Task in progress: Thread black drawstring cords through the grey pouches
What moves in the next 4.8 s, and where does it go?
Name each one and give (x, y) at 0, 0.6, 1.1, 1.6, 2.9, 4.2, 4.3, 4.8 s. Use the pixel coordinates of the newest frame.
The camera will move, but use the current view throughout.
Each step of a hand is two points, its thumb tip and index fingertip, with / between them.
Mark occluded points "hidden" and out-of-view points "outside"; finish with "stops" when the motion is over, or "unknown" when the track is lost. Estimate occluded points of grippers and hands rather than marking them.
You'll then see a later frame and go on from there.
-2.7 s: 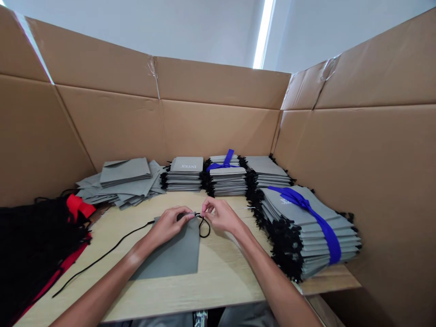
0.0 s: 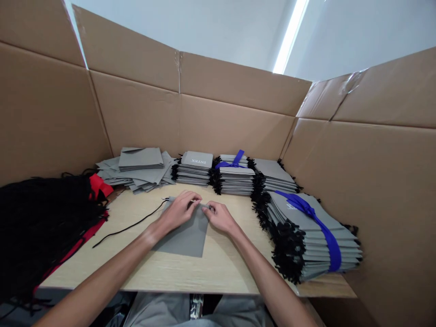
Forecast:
grey fabric pouch: (183, 231) (192, 219) (198, 228) (199, 227) (210, 223) stops
black drawstring cord: (164, 200) (183, 193) (190, 197) (192, 194) (191, 205) (189, 196) stops
left hand: (197, 200)/(200, 202) (185, 192)/(185, 192) (193, 191)/(186, 189) (195, 195)/(189, 190) (196, 200)/(190, 206) (180, 182)/(181, 177) (185, 184)/(185, 182) (192, 196)/(191, 203)
right hand: (203, 209)/(204, 215) (213, 206)/(214, 209) (206, 204)/(207, 208) (207, 203)/(207, 207) (210, 205)/(211, 206) (214, 201)/(214, 201) stops

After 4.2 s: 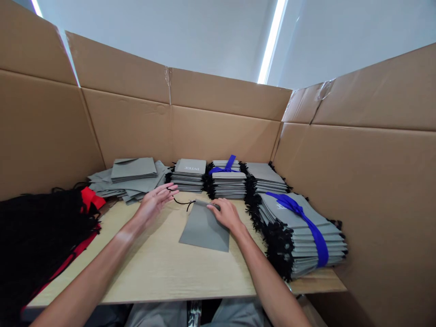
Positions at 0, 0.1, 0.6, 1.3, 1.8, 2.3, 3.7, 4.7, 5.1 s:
grey fabric pouch: (206, 226) (205, 227) (204, 228) (201, 230) (201, 231) (201, 231) (197, 226) (197, 226) (194, 230)
left hand: (172, 190)/(174, 184) (178, 192)/(178, 190) (185, 202)/(185, 210) (186, 204)/(186, 212) (187, 204)/(188, 202) (185, 205)/(187, 207) (183, 203)/(185, 207) (184, 201)/(185, 197) (185, 205)/(186, 205)
right hand: (208, 206)/(208, 207) (207, 207)/(207, 207) (206, 207)/(206, 208) (204, 207)/(204, 209) (203, 209)/(203, 210) (203, 210)/(202, 210) (214, 209)/(212, 210) (211, 209)/(223, 217) (210, 210)/(219, 217)

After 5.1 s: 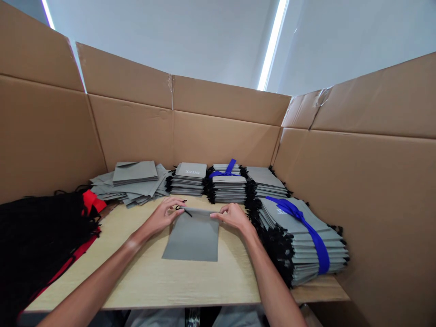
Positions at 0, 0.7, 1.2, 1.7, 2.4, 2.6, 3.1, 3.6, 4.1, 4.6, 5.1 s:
grey fabric pouch: (194, 234) (183, 224) (168, 220) (172, 220) (180, 223) (179, 223) (180, 223) (179, 223) (178, 222) (171, 223) (174, 221)
black drawstring cord: (184, 209) (171, 202) (162, 198) (165, 199) (171, 202) stops
left hand: (185, 209)/(186, 209) (173, 201)/(172, 204) (161, 197)/(157, 198) (165, 197)/(161, 198) (171, 200)/(168, 201) (171, 200)/(169, 200) (171, 199)/(169, 199) (171, 199)/(168, 199) (171, 200)/(169, 199) (168, 197)/(165, 196) (169, 198)/(167, 196)
right hand: (210, 215)/(219, 221) (220, 200)/(220, 211) (227, 201)/(228, 207) (220, 213)/(219, 213) (208, 208)/(206, 211) (206, 208)/(205, 210) (205, 208)/(206, 204) (208, 206)/(206, 207) (206, 206)/(207, 208) (213, 212)/(211, 214) (211, 209)/(211, 210)

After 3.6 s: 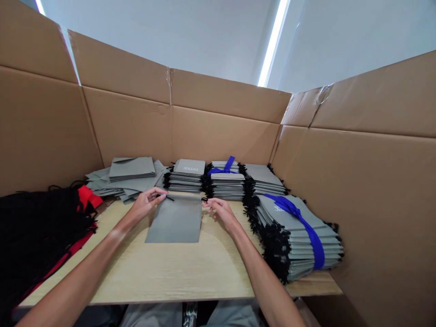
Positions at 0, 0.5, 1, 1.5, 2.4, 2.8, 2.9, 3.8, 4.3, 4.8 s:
grey fabric pouch: (177, 219) (176, 218) (168, 220) (171, 218) (173, 223) (184, 228) (185, 227) (191, 225) (192, 224) (190, 230)
black drawstring cord: (169, 197) (169, 198) (165, 196) (167, 196) (172, 199) (174, 200) (175, 200) (178, 198) (178, 197) (175, 200)
left hand: (168, 196)/(166, 196) (169, 196)/(167, 195) (166, 194)/(163, 193) (167, 194)/(164, 192) (171, 197)/(169, 195) (180, 202)/(180, 199) (181, 201)/(180, 199) (181, 205)/(177, 204) (177, 201)/(175, 200) (172, 202)/(169, 200)
right hand: (206, 202)/(204, 203) (204, 202)/(205, 205) (211, 208)/(209, 211) (209, 206)/(209, 207) (204, 212)/(206, 210) (196, 213)/(197, 218) (198, 212)/(199, 217) (202, 209)/(203, 215) (203, 208)/(203, 213) (200, 213)/(204, 220)

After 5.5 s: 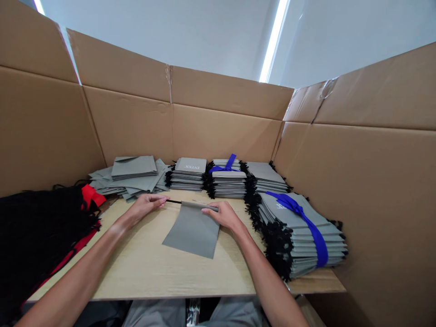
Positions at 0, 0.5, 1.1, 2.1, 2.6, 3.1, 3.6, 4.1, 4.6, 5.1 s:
grey fabric pouch: (194, 229) (192, 229) (178, 232) (161, 236) (165, 234) (164, 233) (167, 233) (165, 238) (165, 242) (165, 242)
black drawstring cord: (174, 202) (172, 201) hidden (188, 209) (192, 209) (192, 210) (194, 210) (196, 212) stops
left hand: (170, 201)/(167, 201) (169, 199)/(166, 199) (184, 201)/(187, 199) (179, 207)/(186, 210) (186, 207)/(187, 210) (185, 206)/(185, 210) (188, 209)/(192, 209) (191, 214)/(192, 217) stops
right hand: (202, 210)/(206, 218) (201, 210)/(206, 218) (193, 211)/(191, 214) (190, 211)/(189, 219) (194, 214)/(197, 218) (199, 215)/(199, 218) (193, 215)/(194, 217) (195, 217)/(194, 214) (198, 216)/(196, 222) (197, 215)/(194, 221)

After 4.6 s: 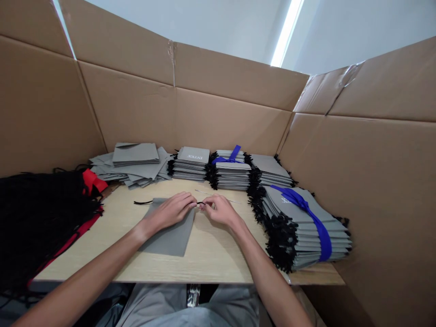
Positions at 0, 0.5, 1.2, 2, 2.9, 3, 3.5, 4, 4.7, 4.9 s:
grey fabric pouch: (168, 230) (168, 230) (164, 235) (171, 222) (167, 236) (166, 237) (173, 226) (180, 228) (179, 236) (177, 236)
black drawstring cord: (200, 203) (198, 204) (140, 207) (195, 196) stops
left hand: (195, 204)/(194, 209) (195, 205)/(195, 209) (196, 201)/(193, 210) (189, 196)/(196, 201) (199, 198)/(200, 202) (199, 198)/(200, 202) (191, 194)/(194, 196) (193, 195)/(199, 195) (193, 193)/(193, 193) (194, 192)/(193, 190)
right hand: (200, 206)/(199, 211) (199, 205)/(197, 211) (195, 203)/(193, 203) (198, 201)/(195, 209) (190, 203)/(198, 199) (191, 201)/(199, 200) (195, 197)/(195, 195) stops

